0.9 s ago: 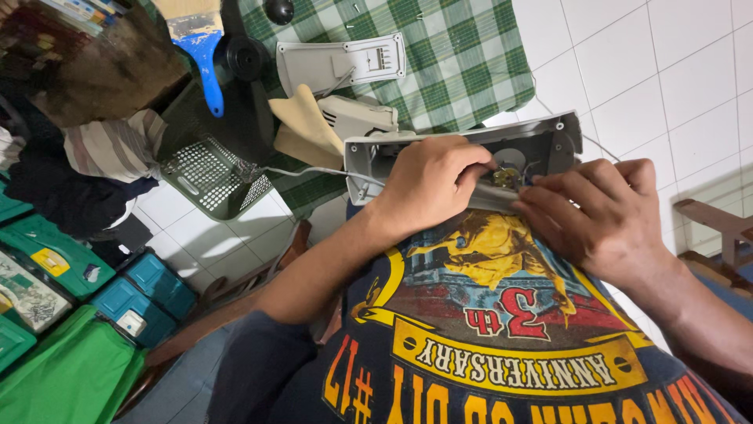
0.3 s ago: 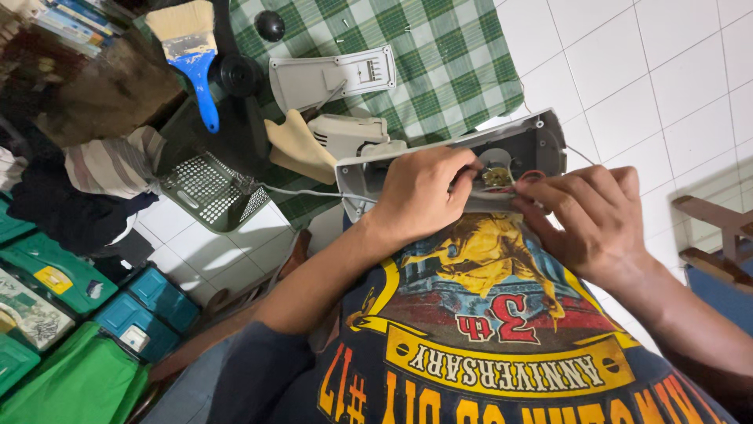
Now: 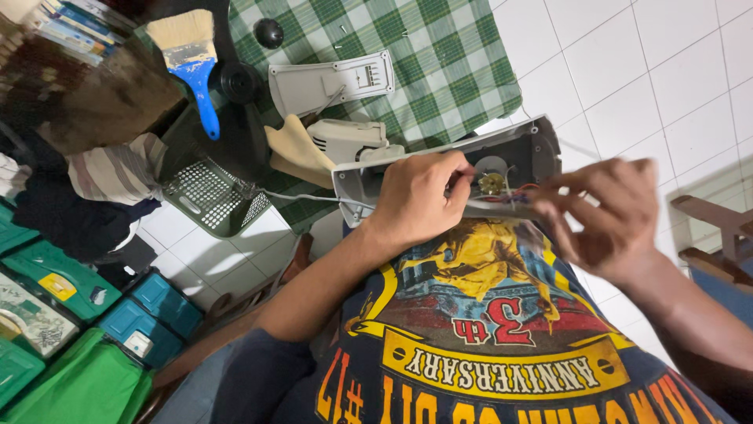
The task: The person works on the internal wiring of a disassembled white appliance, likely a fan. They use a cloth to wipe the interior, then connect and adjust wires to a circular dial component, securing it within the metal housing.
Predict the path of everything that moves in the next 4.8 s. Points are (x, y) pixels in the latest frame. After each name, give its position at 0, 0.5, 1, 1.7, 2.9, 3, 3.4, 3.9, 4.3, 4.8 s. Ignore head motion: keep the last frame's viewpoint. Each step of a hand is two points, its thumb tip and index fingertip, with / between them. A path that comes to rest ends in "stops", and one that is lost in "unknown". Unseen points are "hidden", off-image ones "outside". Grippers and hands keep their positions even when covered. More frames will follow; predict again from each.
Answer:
white fan housing with wiring: (452, 177) (451, 177) (454, 179) (448, 182) (441, 186) stops
left hand: (466, 178)/(465, 174) (466, 178)/(463, 176) (472, 181)/(480, 166) (484, 185)/(462, 158) (469, 188)/(460, 149) (469, 187)/(459, 147) (449, 188)/(463, 150) (448, 185)/(466, 148) (449, 187)/(468, 149) (472, 196)/(460, 154)
right hand: (531, 199)/(536, 192) (524, 192)/(528, 173) (530, 185)/(537, 182) (518, 186)/(544, 161) (504, 183)/(518, 143) (501, 184)/(514, 149) (497, 181)/(510, 153) (488, 186)/(507, 154) (488, 183)/(514, 158) (489, 183)/(514, 157)

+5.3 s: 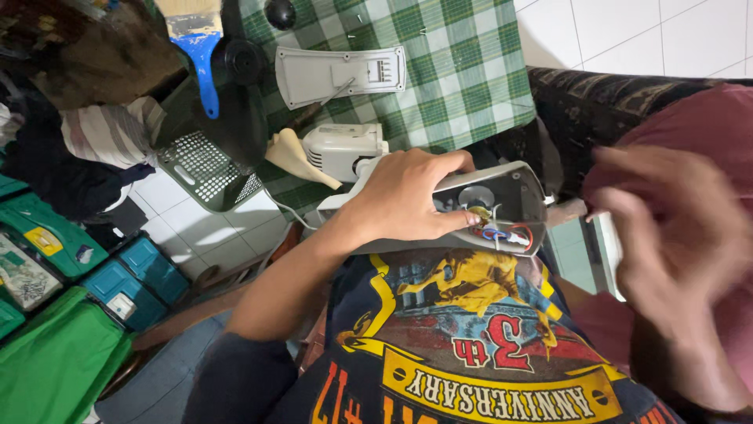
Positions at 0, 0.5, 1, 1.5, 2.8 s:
white fan housing with wiring: (440, 212) (439, 204) (428, 195) (420, 165) (459, 172)
left hand: (472, 221)/(465, 178) (470, 210)/(459, 165) (464, 199)/(455, 156) (455, 160)/(443, 125) (507, 163)/(479, 133)
right hand: (626, 203)/(633, 173) (661, 273)/(664, 253) (674, 219)/(671, 200) (641, 33)/(629, 28) (581, 120)/(579, 98)

